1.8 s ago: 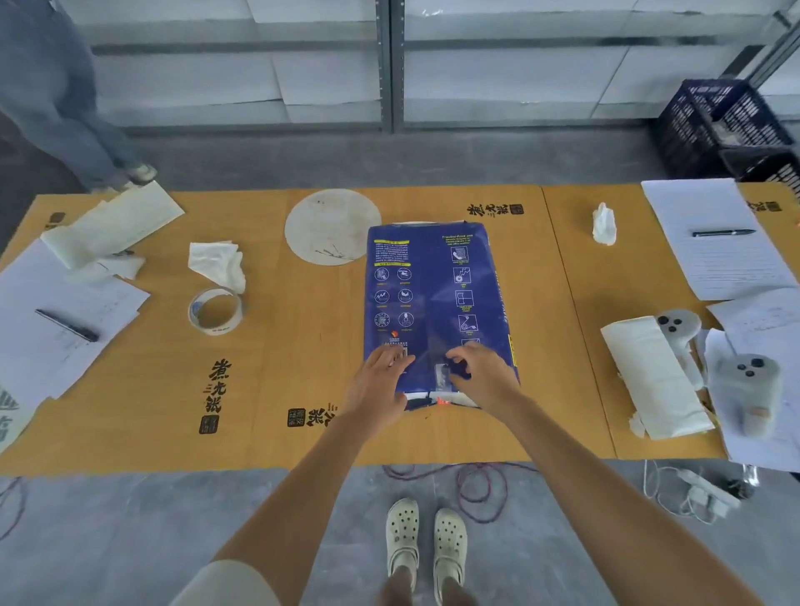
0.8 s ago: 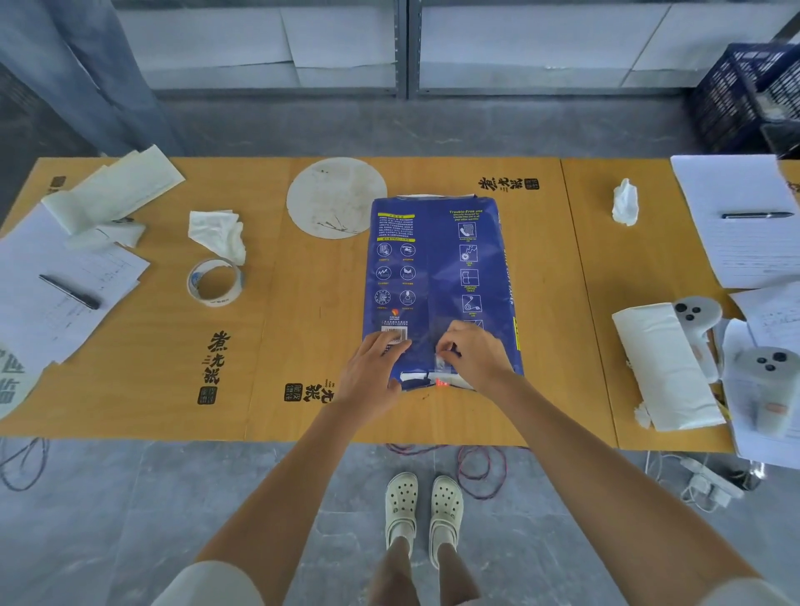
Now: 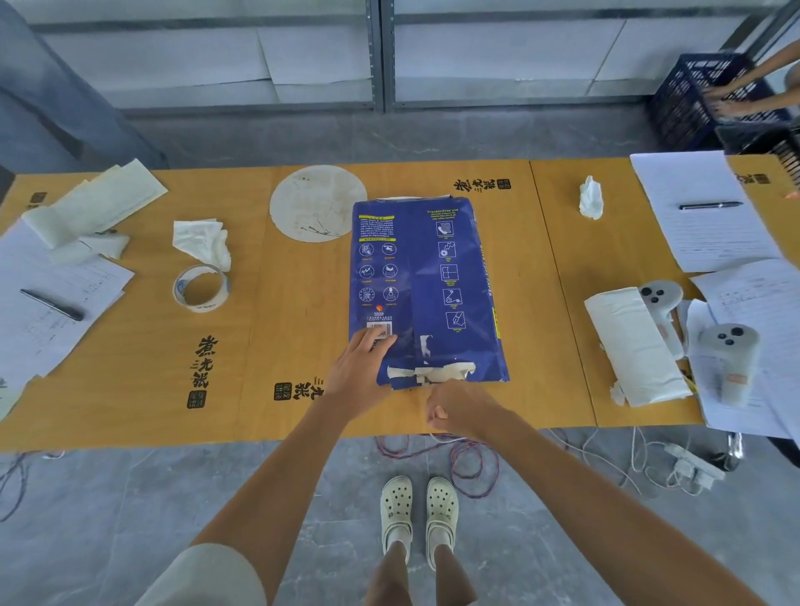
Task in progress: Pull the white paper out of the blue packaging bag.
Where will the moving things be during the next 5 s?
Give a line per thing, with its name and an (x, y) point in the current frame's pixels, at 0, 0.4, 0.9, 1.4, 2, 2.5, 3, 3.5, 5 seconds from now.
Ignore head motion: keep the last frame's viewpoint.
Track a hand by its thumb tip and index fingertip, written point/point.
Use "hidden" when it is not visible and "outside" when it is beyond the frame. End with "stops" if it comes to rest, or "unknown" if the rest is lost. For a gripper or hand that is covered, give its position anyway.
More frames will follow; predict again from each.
left hand: (391, 380)/(392, 332) (379, 384)/(387, 348) (372, 378)/(376, 370) (333, 349)/(339, 352) (334, 351)/(338, 343) (354, 362)/(362, 351) (369, 367)/(369, 365) (368, 364)/(368, 360) (366, 359)/(348, 365)
right hand: (436, 414)/(429, 420) (478, 380)/(471, 355) (495, 385)/(490, 375) (523, 347)/(519, 355) (514, 351)/(509, 360) (519, 342)/(525, 339) (491, 355)/(495, 385) (489, 349)/(478, 355) (474, 348)/(480, 357)

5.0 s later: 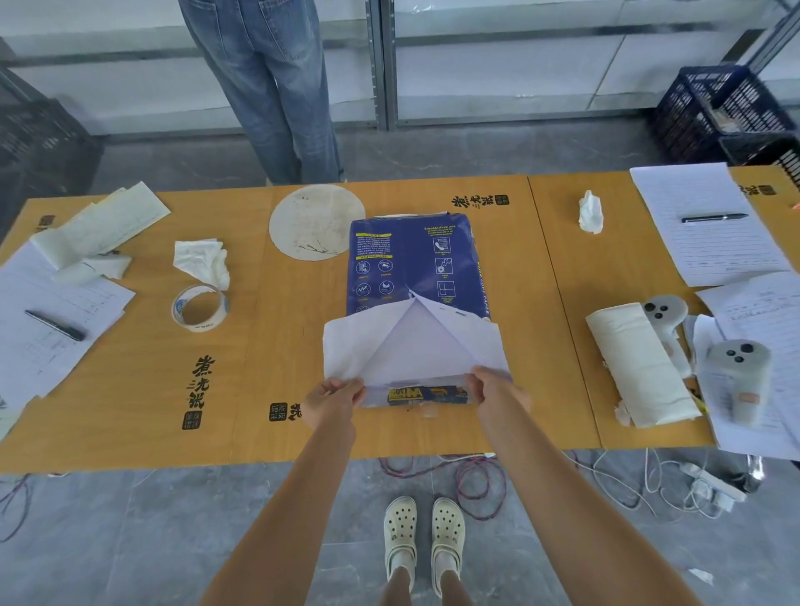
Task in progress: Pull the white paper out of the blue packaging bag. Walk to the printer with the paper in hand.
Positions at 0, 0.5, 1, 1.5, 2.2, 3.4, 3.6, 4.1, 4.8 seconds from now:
stack of white paper: (419, 347) (416, 348) (418, 354) (422, 368) (427, 401) (443, 552) (408, 573) outside outside
left hand: (361, 379)/(343, 386) (356, 381)/(340, 388) (358, 392)/(340, 396) (360, 424)/(349, 418) (364, 433)/(368, 425) outside outside outside outside
right hand: (471, 367)/(478, 376) (467, 376)/(477, 380) (475, 382)/(480, 390) (480, 413)/(482, 420) (488, 429)/(482, 421) outside/(525, 588) outside outside outside

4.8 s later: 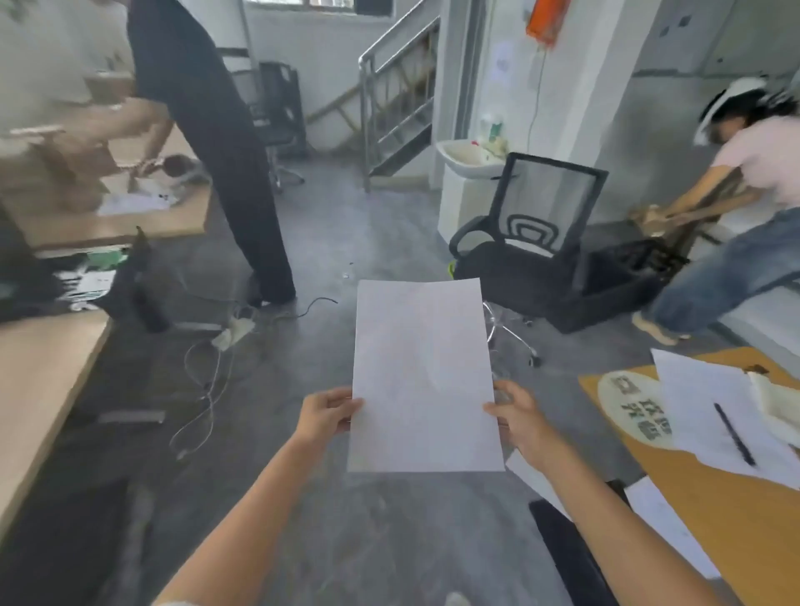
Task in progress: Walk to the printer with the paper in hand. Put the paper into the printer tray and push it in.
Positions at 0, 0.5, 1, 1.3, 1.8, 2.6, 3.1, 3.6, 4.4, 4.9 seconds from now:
stack of white paper: (422, 374) (269, 310) (160, 277) (84, 270) outside outside outside outside outside outside
left hand: (361, 407)/(365, 396) (226, 351)/(227, 340) (130, 320)/(129, 314) (50, 309)/(53, 307) outside outside outside outside outside outside
right hand: (485, 411)/(482, 392) (325, 319)/(319, 308) (217, 272)/(209, 267) (142, 258)/(132, 255) (32, 278)/(28, 270) outside outside outside outside outside

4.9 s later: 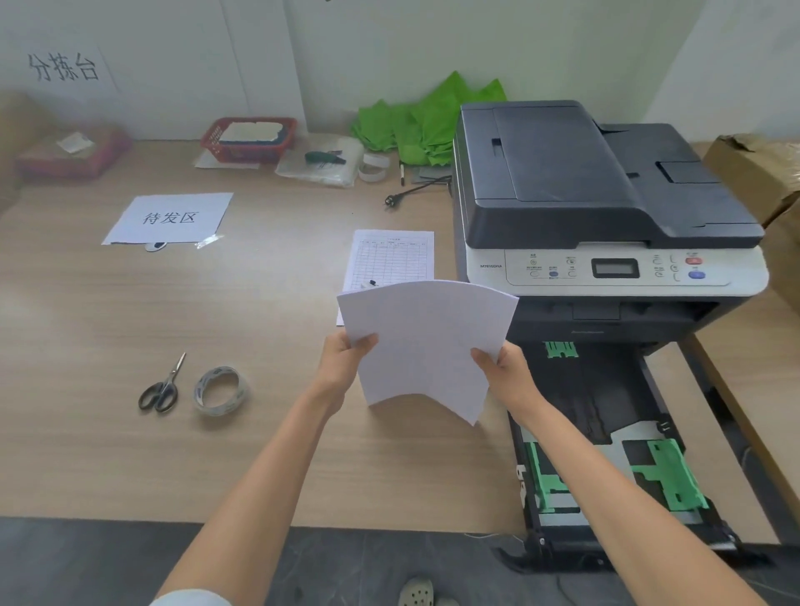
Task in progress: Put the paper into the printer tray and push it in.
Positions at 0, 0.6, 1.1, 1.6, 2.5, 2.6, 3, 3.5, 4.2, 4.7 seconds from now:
stack of white paper: (425, 346) (436, 328) (554, 354) (670, 409) (608, 450) (603, 442) (591, 424) stops
left hand: (376, 337)/(385, 331) (372, 344)/(375, 335) (474, 364)/(475, 349) (585, 416)/(587, 401) (546, 441)/(530, 433) (543, 431)/(524, 423) (538, 417)/(521, 406) (541, 420)/(535, 410) (534, 411)/(547, 413) (529, 435)/(526, 422)
right hand: (472, 348)/(461, 348) (495, 344)/(482, 333) (624, 367)/(616, 349) (754, 417)/(736, 397) (671, 439)/(664, 437) (666, 430)/(655, 427) (654, 417)/(642, 407) (646, 418)/(643, 405) (658, 421)/(645, 411) (682, 427)/(666, 413)

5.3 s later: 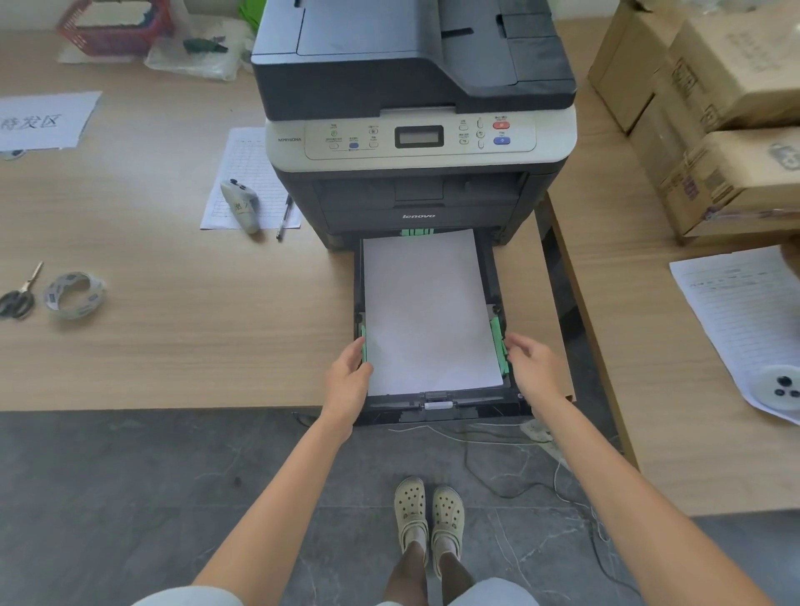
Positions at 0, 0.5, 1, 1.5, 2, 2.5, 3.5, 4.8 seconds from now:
black printer paper tray: (431, 326) (431, 326) (431, 326) (431, 326) (431, 326) (432, 329) (429, 309) (424, 253)
left hand: (366, 368)/(363, 337) (361, 369)/(359, 342) (371, 369)/(363, 340) (370, 370)/(361, 340) (314, 355)/(314, 332) (303, 437)/(301, 416) (329, 412)/(309, 385) (341, 263)/(316, 258)
right hand: (511, 346)/(507, 331) (504, 348)/(504, 336) (505, 350)/(498, 337) (505, 350)/(501, 335) (556, 341)/(547, 331) (548, 430)/(551, 409) (531, 394)/(541, 375) (496, 255)/(518, 250)

